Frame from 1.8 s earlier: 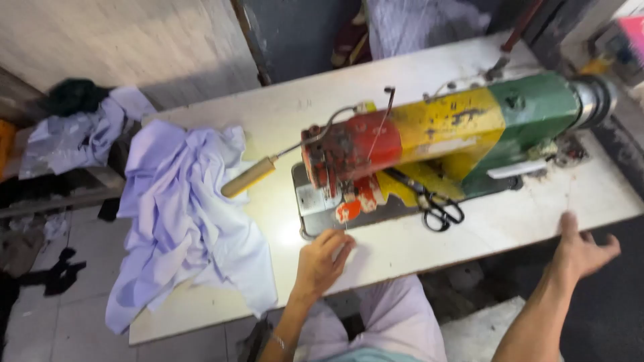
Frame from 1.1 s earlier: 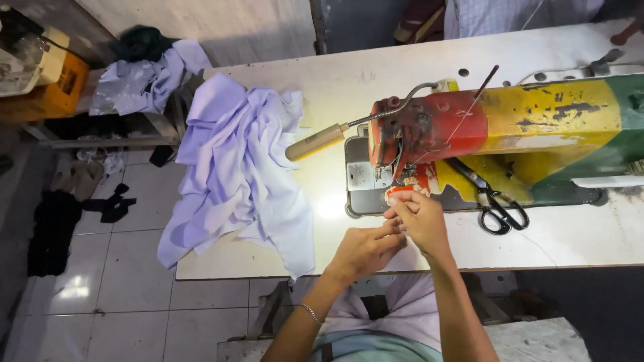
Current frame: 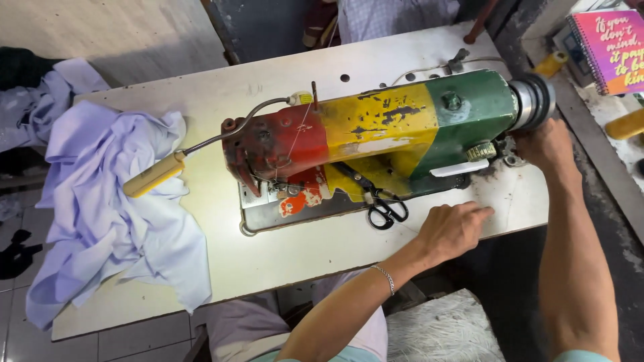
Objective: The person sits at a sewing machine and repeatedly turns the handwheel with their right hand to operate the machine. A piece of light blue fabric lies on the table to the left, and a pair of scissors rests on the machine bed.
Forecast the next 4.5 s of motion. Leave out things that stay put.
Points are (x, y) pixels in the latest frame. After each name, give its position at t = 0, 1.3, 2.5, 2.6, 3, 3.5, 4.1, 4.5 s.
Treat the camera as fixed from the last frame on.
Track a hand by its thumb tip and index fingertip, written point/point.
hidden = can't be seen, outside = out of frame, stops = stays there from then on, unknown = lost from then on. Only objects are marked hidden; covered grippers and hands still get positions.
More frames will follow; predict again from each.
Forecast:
sewing machine handwheel: (534, 103) (550, 72) (545, 73) (548, 75) stops
white sewing thread: (506, 201) (517, 209) (512, 221) (515, 221) (515, 219) (507, 232) hidden hidden
left hand: (478, 218)/(491, 211) (488, 249)/(514, 238) (479, 246)/(512, 252) (479, 247)/(514, 254) (481, 250)/(515, 253) (466, 256)/(496, 259) (277, 233)/(276, 226) (282, 230)/(280, 231)
right hand: (518, 133)/(526, 141) (519, 115)/(522, 112) (526, 120)/(524, 111) (519, 124)/(517, 123) (537, 117)/(551, 104) (517, 130)/(518, 130) (507, 120)/(517, 119) (523, 116)/(524, 118)

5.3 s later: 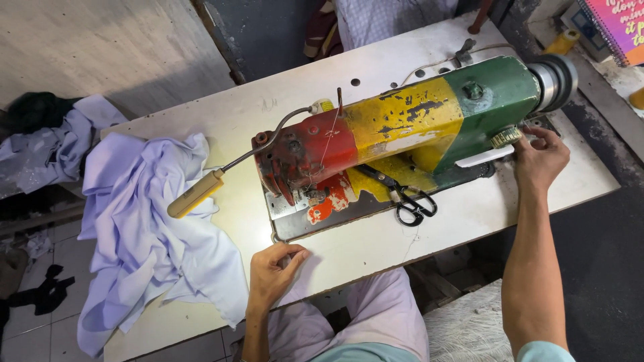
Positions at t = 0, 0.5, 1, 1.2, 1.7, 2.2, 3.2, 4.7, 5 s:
left hand: (308, 252)/(307, 253) (307, 253)/(306, 254) (308, 254)/(306, 255) (311, 254)/(309, 254) (330, 237)/(327, 237) (339, 242)/(329, 245) (344, 249)/(330, 252) (347, 252)/(335, 254) (344, 252)/(330, 260)
right hand: (516, 131)/(521, 131) (520, 128)/(527, 133) (521, 128)/(527, 136) (522, 126)/(526, 136) (522, 129)/(534, 134) (521, 126)/(527, 137) (517, 128)/(523, 133) (517, 128)/(524, 139) (517, 128)/(525, 139)

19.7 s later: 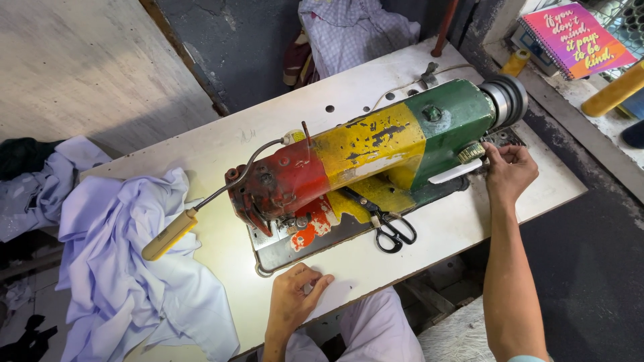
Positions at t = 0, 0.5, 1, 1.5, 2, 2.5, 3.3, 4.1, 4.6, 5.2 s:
right hand: (487, 139)/(496, 153) (488, 138)/(496, 154) (487, 140)/(499, 151) (488, 139)/(501, 147) (487, 139)/(496, 147) (486, 139)/(494, 149) (488, 140)/(494, 140) stops

